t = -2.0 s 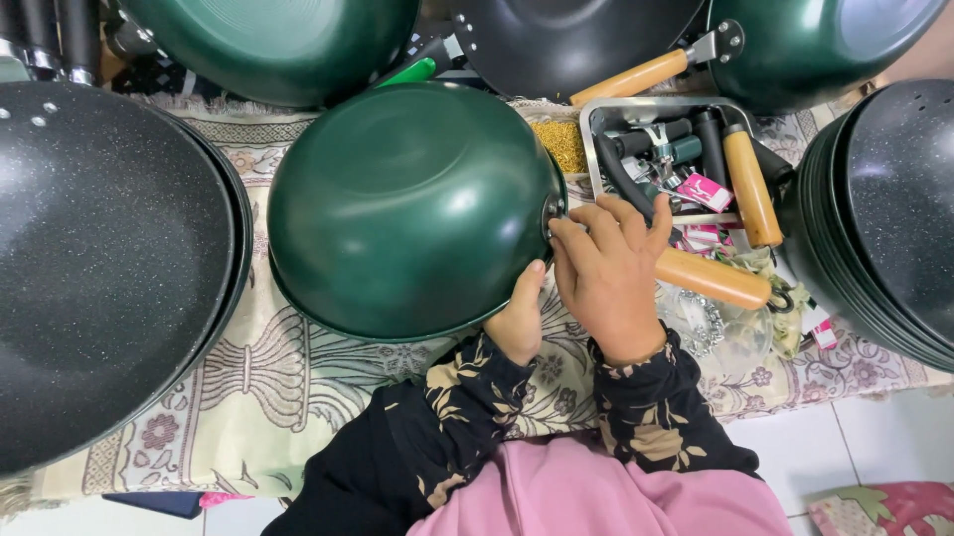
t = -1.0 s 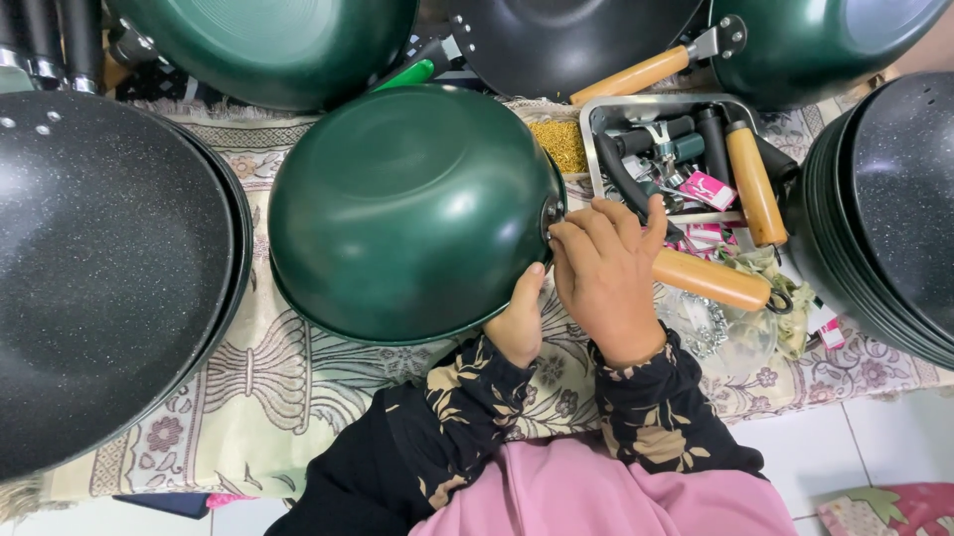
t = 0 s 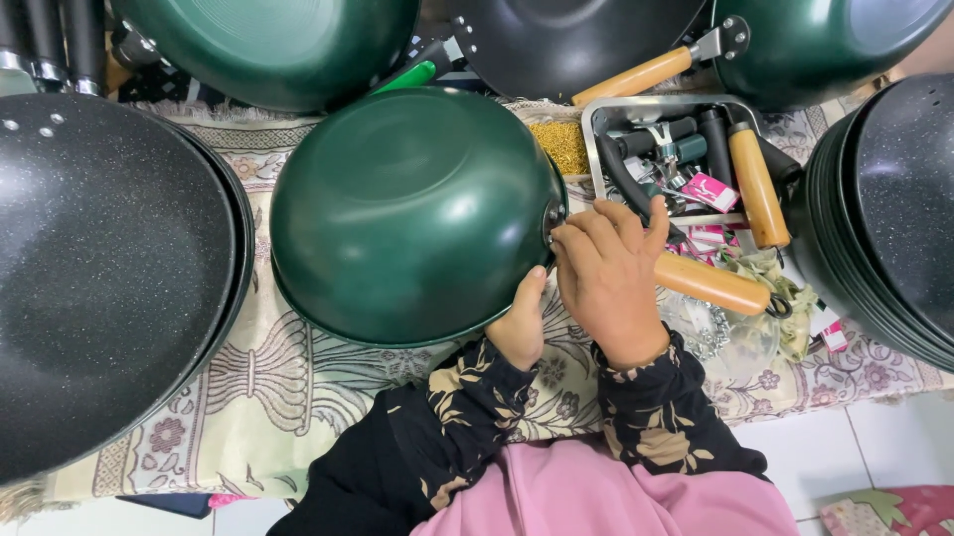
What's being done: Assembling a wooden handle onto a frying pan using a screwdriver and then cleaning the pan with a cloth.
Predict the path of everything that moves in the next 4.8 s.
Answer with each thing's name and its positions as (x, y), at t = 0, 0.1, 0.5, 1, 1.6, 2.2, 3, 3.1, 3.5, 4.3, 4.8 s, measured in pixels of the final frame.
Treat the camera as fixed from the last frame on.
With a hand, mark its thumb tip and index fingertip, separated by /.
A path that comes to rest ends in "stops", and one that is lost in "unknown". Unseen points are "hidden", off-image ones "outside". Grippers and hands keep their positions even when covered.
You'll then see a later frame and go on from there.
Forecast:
green pan with black interior and wooden handle: (416, 216) (415, 217) (416, 216) (413, 215) (407, 224) (416, 249) (417, 247) (417, 248) (421, 244) (436, 245) (437, 265)
left hand: (548, 260)/(517, 247) (551, 267)/(522, 252) (551, 265)/(522, 250) (542, 262)/(517, 248) (522, 269)/(511, 243) (525, 293)/(511, 275) (522, 296)/(509, 270) (524, 299)/(506, 266) (535, 287)/(518, 271) (541, 245)/(517, 227) (449, 478)/(444, 467)
right hand: (553, 234)/(553, 234) (552, 234)/(552, 233) (553, 234)/(552, 235) (550, 239)/(553, 236) (593, 290)/(597, 281) (556, 282)/(548, 282) (576, 329)/(587, 318) (588, 341)/(606, 325) (683, 339)/(686, 318) (842, 246)/(856, 245) (854, 272)/(867, 249)

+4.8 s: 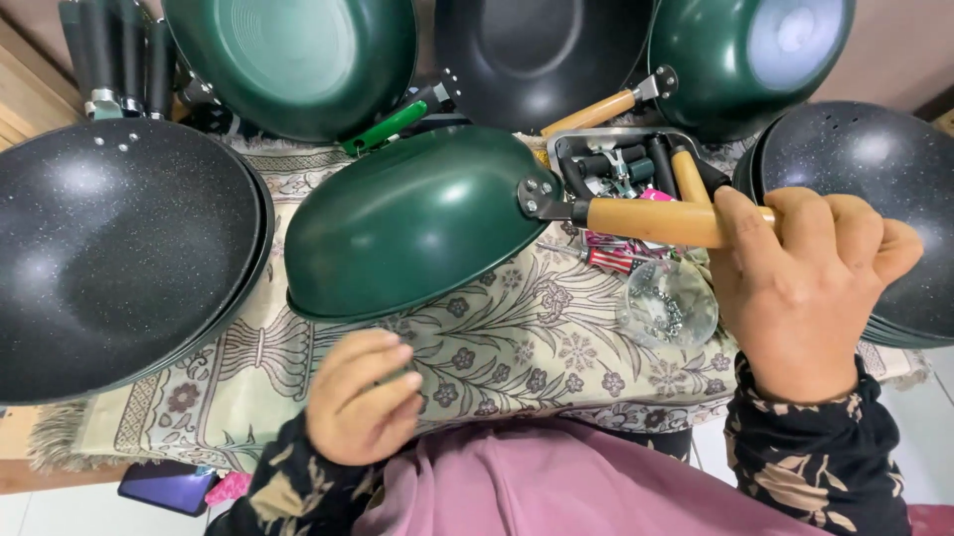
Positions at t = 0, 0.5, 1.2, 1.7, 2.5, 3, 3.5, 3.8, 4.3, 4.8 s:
green pan with black interior and wooden handle: (417, 223) (422, 212) (384, 233) (388, 259) (465, 350) (460, 371) (460, 362) (471, 333) (467, 342) (467, 326)
left hand: (423, 391)/(417, 372) (341, 301)/(351, 261) (237, 251)/(265, 203) (212, 239)/(207, 200) (318, 343)/(317, 319) (321, 426)/(309, 390) (342, 441)/(316, 413) (363, 424)/(341, 395) (314, 313)/(311, 288) (381, 303)/(371, 266)
right hand: (731, 217)/(726, 192) (743, 187)/(740, 168) (738, 123)/(795, 45) (550, 274)/(547, 242) (578, 276)/(569, 253) (572, 304)/(573, 263) (580, 291)/(567, 254) (586, 258)/(580, 226) (712, 251)/(711, 227) (694, 283)/(691, 259)

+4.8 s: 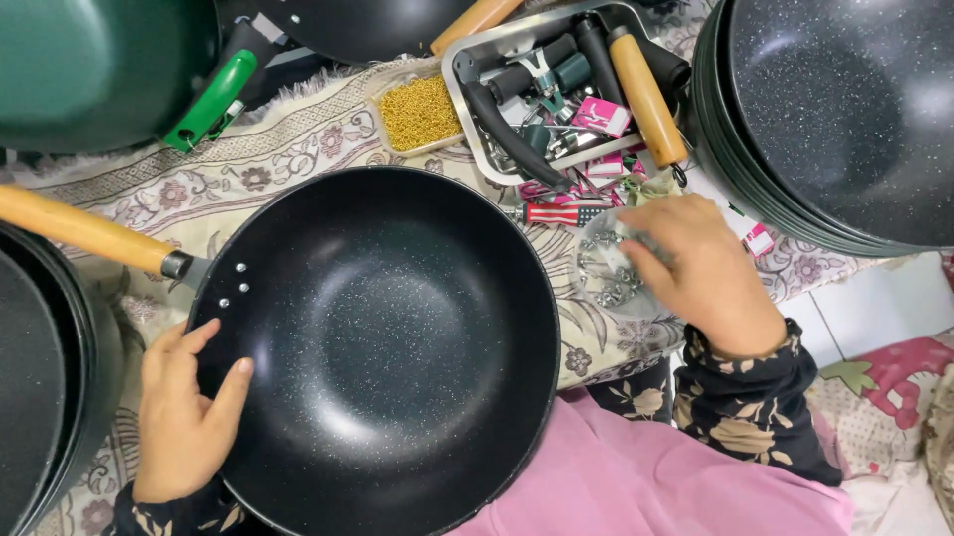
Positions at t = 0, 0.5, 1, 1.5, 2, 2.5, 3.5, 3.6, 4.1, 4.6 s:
green pan with black interior and wooden handle: (373, 351) (375, 355) (378, 362) (381, 364) (404, 356) (436, 336) (436, 345) stops
red and white striped screwdriver: (550, 214) (550, 214) (543, 220) (544, 208) (625, 199) (404, 340) (311, 318) (312, 317) (313, 318) (327, 316)
left hand: (244, 372)/(212, 327) (248, 375)/(214, 332) (246, 381)/(214, 338) (216, 377)/(187, 335) (223, 371)/(181, 325) (215, 257)/(237, 264) (264, 280)/(236, 245) stops
right hand: (630, 252)/(622, 220) (577, 216)/(580, 204) (576, 235)/(583, 202) (569, 221)/(582, 194) (684, 223)/(672, 172) (485, 342)/(453, 324) (375, 331)/(347, 322) (376, 328)/(345, 320) (374, 329)/(342, 322) (402, 322)/(365, 321)

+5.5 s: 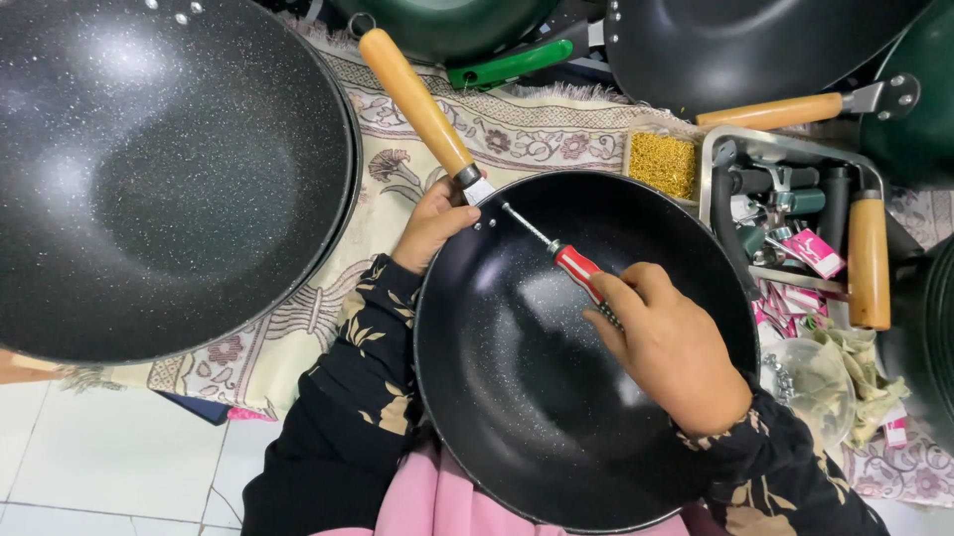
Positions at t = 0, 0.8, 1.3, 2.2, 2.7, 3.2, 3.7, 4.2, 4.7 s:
red and white striped screwdriver: (574, 264) (575, 262) (575, 270) (560, 279) stops
right hand: (602, 315)/(599, 276) (604, 302)/(601, 270) (602, 308)/(599, 276) (588, 315)/(584, 286) (591, 318)/(573, 298) (582, 322)/(566, 302) (586, 318)/(573, 295) stops

